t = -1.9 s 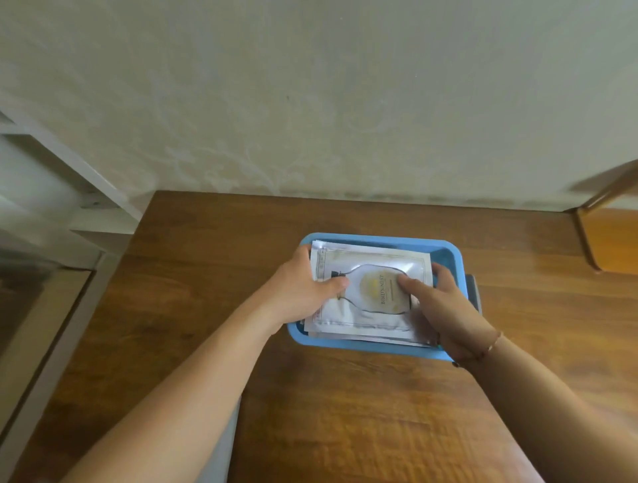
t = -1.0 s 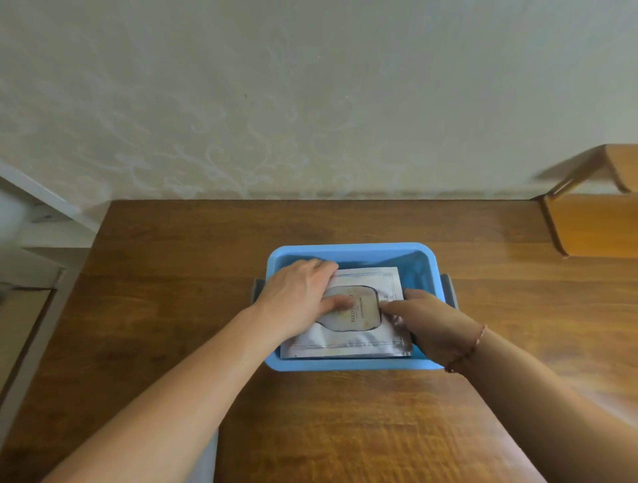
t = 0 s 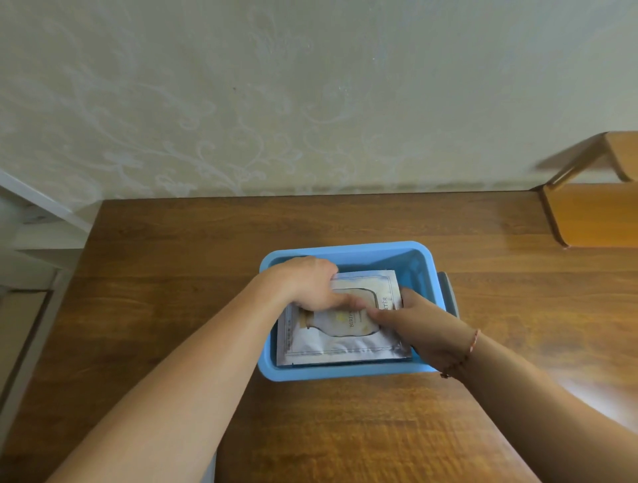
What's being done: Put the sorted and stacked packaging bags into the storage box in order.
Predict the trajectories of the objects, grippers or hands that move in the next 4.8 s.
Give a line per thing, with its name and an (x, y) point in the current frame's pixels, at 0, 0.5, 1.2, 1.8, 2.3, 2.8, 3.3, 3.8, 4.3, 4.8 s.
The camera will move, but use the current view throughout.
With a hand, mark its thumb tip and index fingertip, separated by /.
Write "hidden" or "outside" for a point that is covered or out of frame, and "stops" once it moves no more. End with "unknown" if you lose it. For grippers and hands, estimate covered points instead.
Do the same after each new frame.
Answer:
stack of silver sachets with bottle print: (343, 319) (342, 326) (339, 334) stops
stack of white sachets with teal label: (210, 471) (210, 471) (210, 471) (210, 471) (210, 471) (210, 471) (210, 471) (210, 471) (210, 471) (173, 477)
blue plastic storage box: (351, 311) (351, 311) (351, 311) (351, 311) (351, 311) (344, 330) (350, 326) stops
left hand: (369, 304)/(325, 293) (363, 313)/(350, 290) (362, 329)/(331, 311) (362, 293)/(329, 309) (310, 299)/(312, 265) (292, 312)/(243, 284) (310, 324)/(313, 280) (338, 342)/(331, 282) (337, 355)/(329, 280) (154, 451)/(125, 448)
right hand: (360, 313)/(363, 300) (362, 295)/(374, 254) (376, 324)/(376, 287) (329, 394)/(346, 328) (330, 399)/(344, 348) (365, 294)/(363, 311) (355, 312)/(379, 281) (345, 348)/(350, 306) (345, 360)/(342, 288) (286, 472)/(271, 452)

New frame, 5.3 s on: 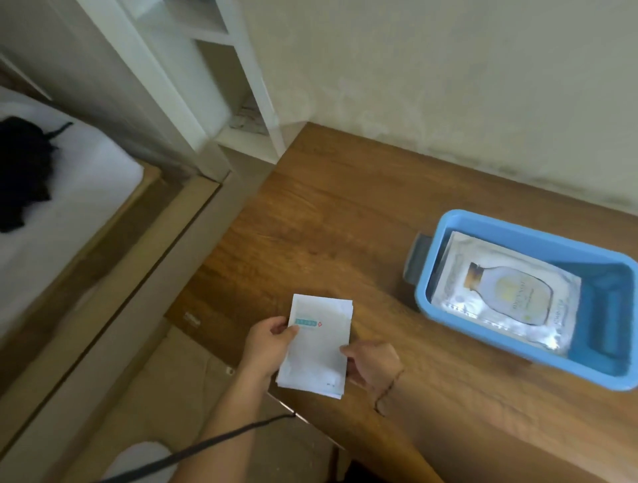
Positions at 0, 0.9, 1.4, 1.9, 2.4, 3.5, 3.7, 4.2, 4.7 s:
stack of white sachets with teal label: (317, 345) (446, 271) (534, 289) (539, 296) (513, 294) (510, 290) (528, 285) (512, 292) (511, 287)
blue plastic storage box: (528, 297) (528, 297) (528, 297) (528, 297) (528, 297) (578, 279) outside stops
left hand: (295, 323)/(286, 317) (421, 266)/(390, 236) (475, 281)/(466, 227) (536, 268)/(513, 246) (518, 267)/(499, 257) (451, 243)/(438, 215) (485, 228)/(483, 201) (520, 253)/(501, 257) (519, 246)/(501, 250)
right hand: (339, 349)/(341, 351) (475, 297)/(471, 266) (540, 304)/(552, 283) (559, 279)/(586, 255) (524, 278)/(516, 261) (530, 281)/(520, 284) (578, 294)/(593, 271) (550, 295)/(555, 307) (547, 281)/(555, 290)

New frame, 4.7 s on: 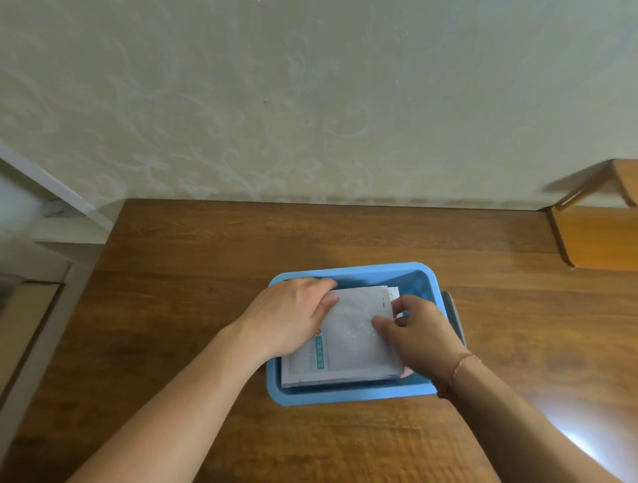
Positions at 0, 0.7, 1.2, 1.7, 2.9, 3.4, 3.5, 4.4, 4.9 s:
stack of white sachets with teal label: (342, 337) (342, 348) (339, 352) (339, 353) (343, 366) (347, 382) (346, 379) (340, 371) (341, 372)
blue plastic storage box: (357, 334) (357, 334) (357, 334) (357, 334) (357, 334) (357, 334) (357, 334) (353, 362) (355, 360)
left hand: (338, 292)/(332, 292) (350, 314)/(343, 298) (354, 320)/(339, 309) (350, 321)/(342, 308) (372, 331)/(347, 332) (365, 350)/(360, 323) (360, 343)/(358, 307) (279, 345)/(281, 316) (262, 355)/(239, 325)
right hand: (372, 312)/(382, 317) (357, 335)/(350, 292) (330, 369)/(344, 302) (327, 388)/(352, 316) (400, 286)/(354, 324) (401, 319)/(395, 304) (408, 353)/(408, 327) (387, 346)/(398, 358) (421, 352)/(411, 324)

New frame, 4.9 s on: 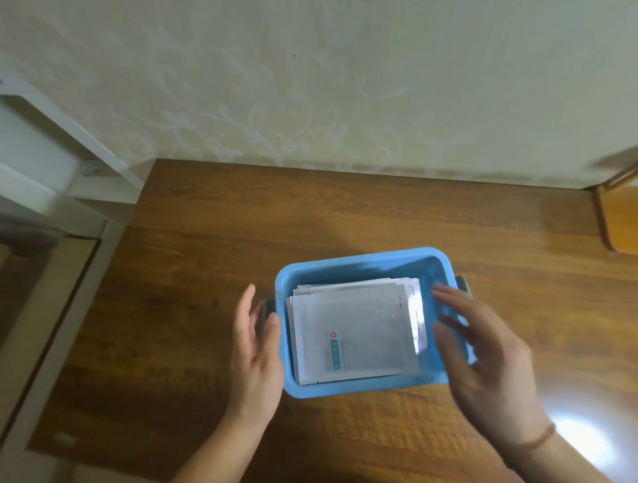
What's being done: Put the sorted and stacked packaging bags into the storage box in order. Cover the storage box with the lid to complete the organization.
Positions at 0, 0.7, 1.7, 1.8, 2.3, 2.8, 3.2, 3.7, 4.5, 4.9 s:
stack of white sachets with teal label: (355, 332) (353, 331) (353, 329) (352, 329) (353, 320) (364, 317) (373, 315) (385, 312) hidden hidden
blue plastic storage box: (370, 322) (372, 322) (371, 321) (371, 322) (397, 324) (432, 328) stops
white box lid with gray handle: hidden hidden hidden hidden hidden hidden hidden hidden (438, 317) (419, 312)
left hand: (280, 309)/(259, 281) (276, 299)/(270, 283) (280, 296)/(274, 285) (271, 296)/(271, 284) unknown
right hand: (436, 319)/(429, 292) (388, 298)/(386, 307) (387, 280)/(388, 289) (394, 284)/(393, 293) unknown

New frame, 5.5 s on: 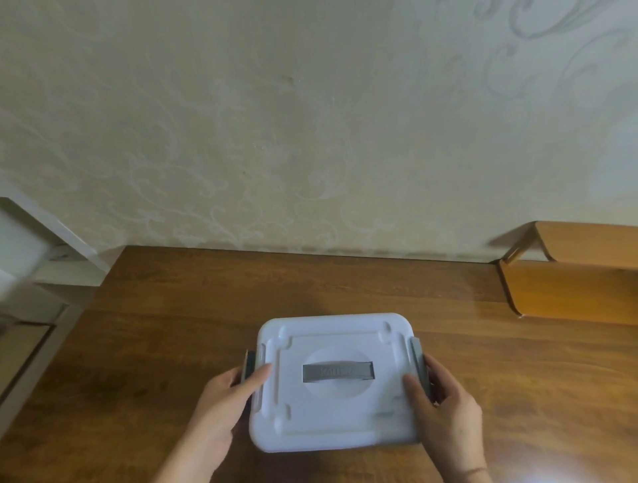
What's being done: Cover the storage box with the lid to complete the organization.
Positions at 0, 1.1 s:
blue plastic storage box: (337, 395) (342, 302)
white box lid with gray handle: (337, 379) (347, 281)
left hand: (278, 361)/(269, 365) (306, 319)/(274, 268)
right hand: (406, 377)/(422, 357) (378, 330)/(409, 277)

